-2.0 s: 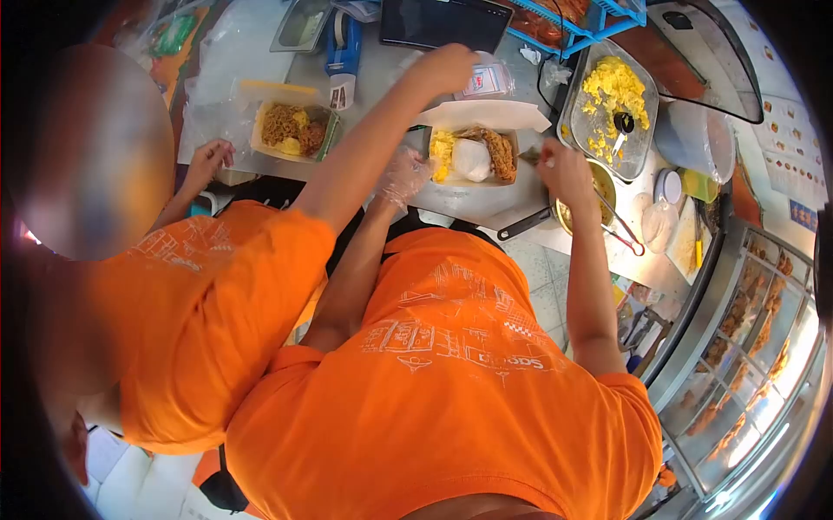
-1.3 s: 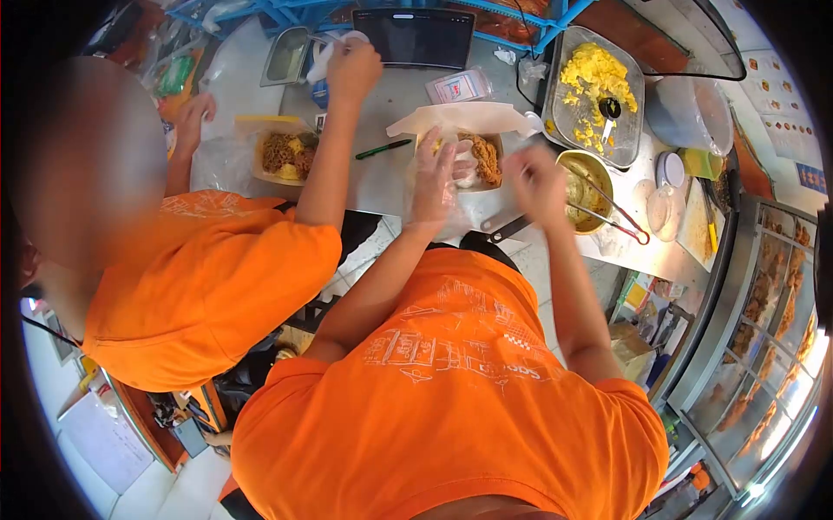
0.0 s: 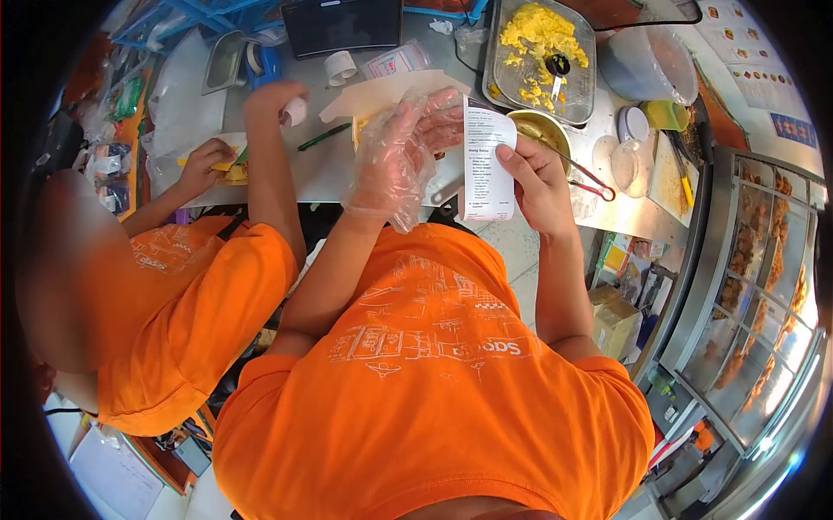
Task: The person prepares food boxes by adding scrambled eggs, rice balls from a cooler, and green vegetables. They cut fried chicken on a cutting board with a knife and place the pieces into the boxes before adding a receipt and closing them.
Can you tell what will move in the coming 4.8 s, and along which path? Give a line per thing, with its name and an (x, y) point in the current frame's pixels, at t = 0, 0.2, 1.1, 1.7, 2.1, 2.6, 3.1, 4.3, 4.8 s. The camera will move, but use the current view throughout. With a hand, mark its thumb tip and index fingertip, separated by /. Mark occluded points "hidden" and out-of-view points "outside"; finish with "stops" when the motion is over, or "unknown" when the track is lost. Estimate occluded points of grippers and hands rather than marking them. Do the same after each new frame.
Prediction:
long printed receipt: (488, 161) (483, 163) (675, 311) (729, 335) (783, 340) (793, 364) (791, 363) hidden hidden
left hand: (397, 96)/(452, 94) (396, 101)/(441, 92) (710, 283)/(702, 287) (739, 337)/(724, 341) (788, 342)/(780, 351) (782, 366)/(779, 371) (778, 362)/(776, 367) (605, 239)/(601, 234) (502, 194)/(479, 181)
right hand: (500, 150)/(479, 139) (497, 147)/(475, 137) (674, 314)/(670, 298) (734, 338)/(746, 334) (788, 347)/(794, 348) (804, 375)/(806, 376) (803, 370)/(803, 372) (784, 324)/(787, 321) (596, 196)/(603, 169)

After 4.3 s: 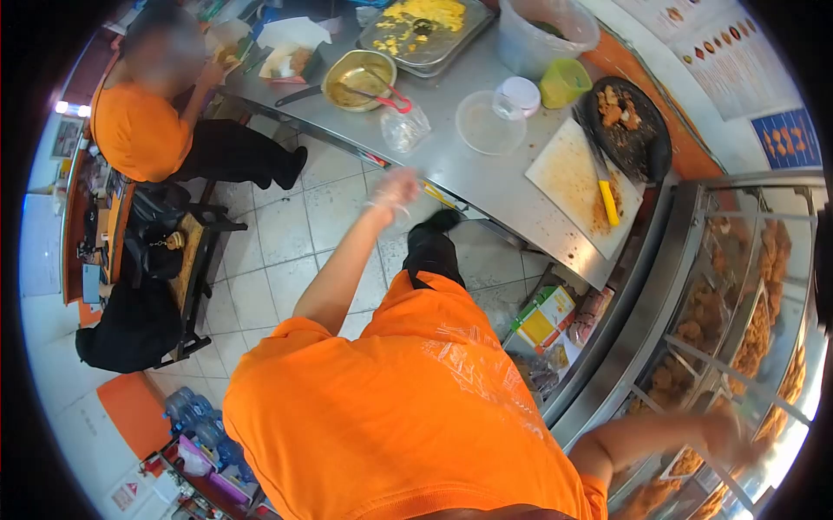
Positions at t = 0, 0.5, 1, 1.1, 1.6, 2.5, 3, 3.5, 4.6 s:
gold saucepan with black handle: (359, 81) (359, 81) (383, 71) (428, 126) (361, 473) outside outside outside outside
red-handled metal tongs: (379, 92) (379, 92) (397, 105) (406, 180) (333, 488) outside outside outside outside
left hand: (412, 171)/(417, 174) (313, 96)/(304, 86) (321, 89)/(316, 88) (352, 123)/(349, 117) (343, 454)/(355, 450) outside outside outside outside
right hand: (767, 397)/(775, 392) (389, 105)/(400, 79) (394, 152)/(417, 133) (396, 209)/(424, 192) (307, 471)/(317, 485) outside outside outside outside

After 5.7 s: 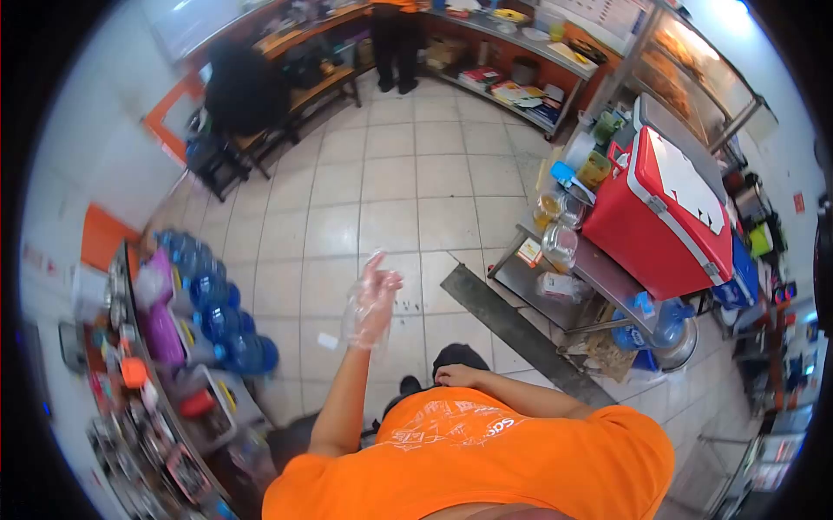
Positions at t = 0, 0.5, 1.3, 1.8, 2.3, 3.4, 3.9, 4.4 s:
orange and navy takeaway box: hidden hidden (685, 15) (685, 15) outside (569, 19) (578, 23) (576, 19)
orange and navy takeaway box: hidden hidden (683, 14) (683, 14) outside (569, 21) stops
left hand: (393, 277)/(383, 256) (381, 202)/(379, 214) (528, 27)/(523, 32) (595, 19)/(599, 24) (578, 19)/(581, 23) (555, 21)/(558, 25) (564, 16)/(568, 23) (568, 18)/(570, 26)
right hand: (439, 381)/(437, 382) (442, 196)/(438, 200) (538, 54)/(537, 59) outside outside (565, 10)/(566, 12) outside (578, 10)/(582, 13)

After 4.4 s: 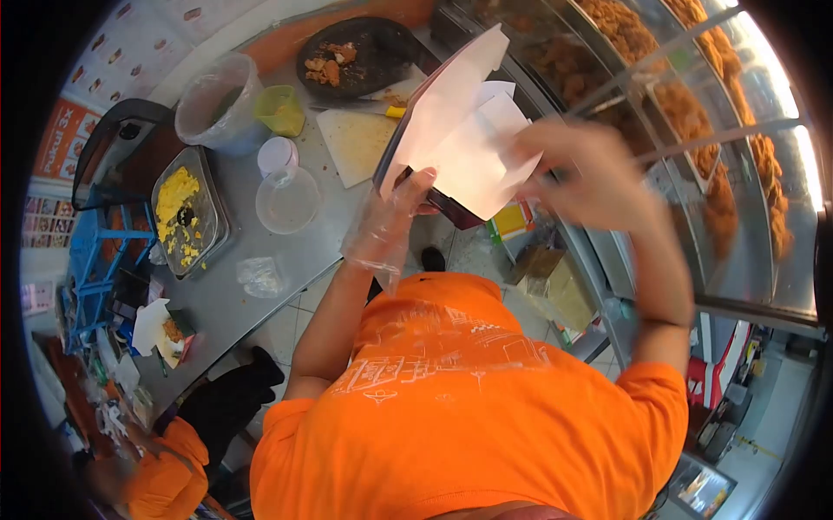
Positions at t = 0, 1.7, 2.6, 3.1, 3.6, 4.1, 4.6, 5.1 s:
orange and navy takeaway box: (458, 140) hidden hidden (390, 230) (327, 304) (195, 359) (173, 368) (184, 376)
orange and navy takeaway box: (453, 166) hidden hidden (407, 241) (361, 295) (241, 341) (223, 267) (192, 307)

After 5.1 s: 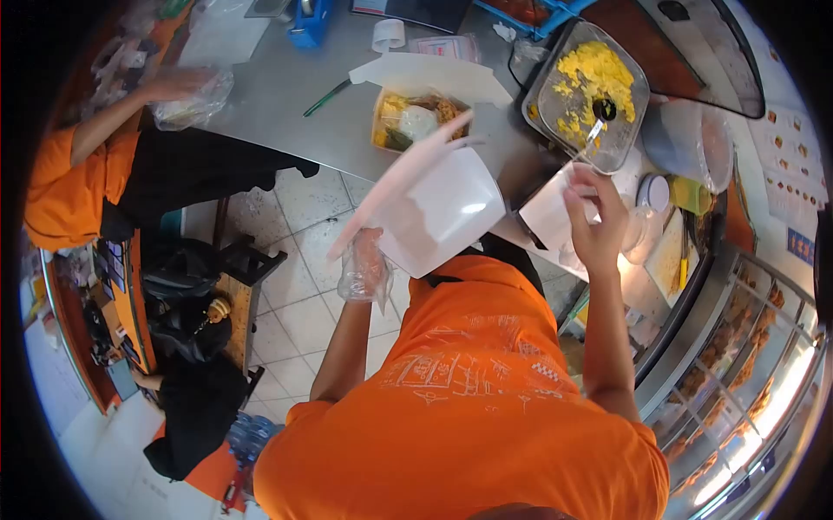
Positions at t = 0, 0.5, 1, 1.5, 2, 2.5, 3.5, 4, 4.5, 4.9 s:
orange and navy takeaway box: (429, 208) (437, 249) (412, 234) (427, 194) (474, 194) (514, 165) stops
orange and navy takeaway box: (570, 208) (562, 204) (562, 204) (562, 204) (568, 202) (554, 199) (585, 294) (555, 247) (537, 194) (684, 444)
left hand: (376, 228)/(379, 219) (412, 252)/(397, 216) (381, 223)/(377, 200) (400, 205)/(385, 197) (432, 198)/(442, 193) (484, 244)/(474, 233) (538, 270)/(541, 249) (485, 242)/(483, 226) (514, 225)/(501, 225) (711, 421)/(714, 408)
right hand: (560, 194)/(567, 181) (492, 203)/(492, 203) (470, 200)/(462, 189) (484, 165)/(482, 148) (594, 213)/(605, 213) (588, 197)/(595, 196) (613, 273)/(612, 269) (592, 239)/(587, 227) (693, 338)/(698, 333) (727, 493)/(732, 492)

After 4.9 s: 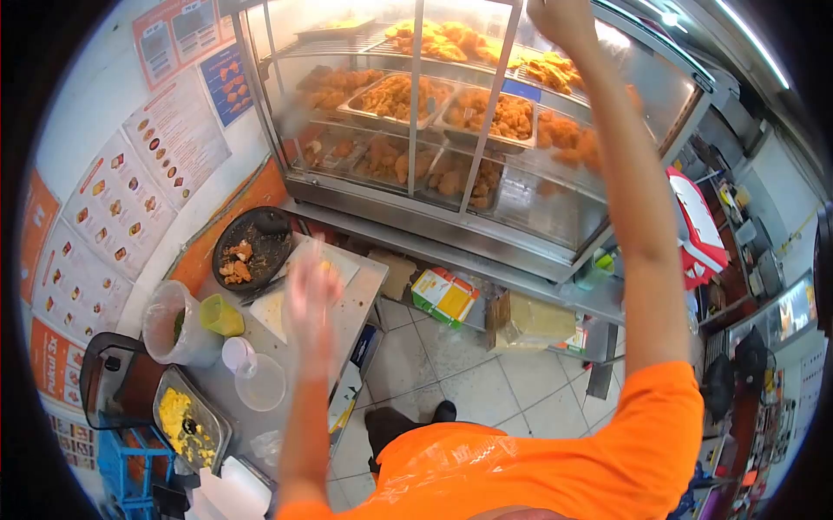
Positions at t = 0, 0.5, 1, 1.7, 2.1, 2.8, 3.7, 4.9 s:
grey cooler lid: hidden hidden hidden hidden (649, 189) (652, 195) (643, 134) (607, 135)
left hand: (317, 274)/(323, 252) (514, 36)/(515, 31) (503, 64)/(504, 73) (457, 105)/(447, 88) (643, 250)/(650, 239) (673, 242)/(668, 237) (680, 198)/(667, 172) (655, 194)/(640, 193)
right hand: outside outside outside (738, 158)/(722, 147) (670, 211)/(679, 212) (677, 198)/(682, 196) (657, 166)/(652, 159) (626, 195)/(615, 188)

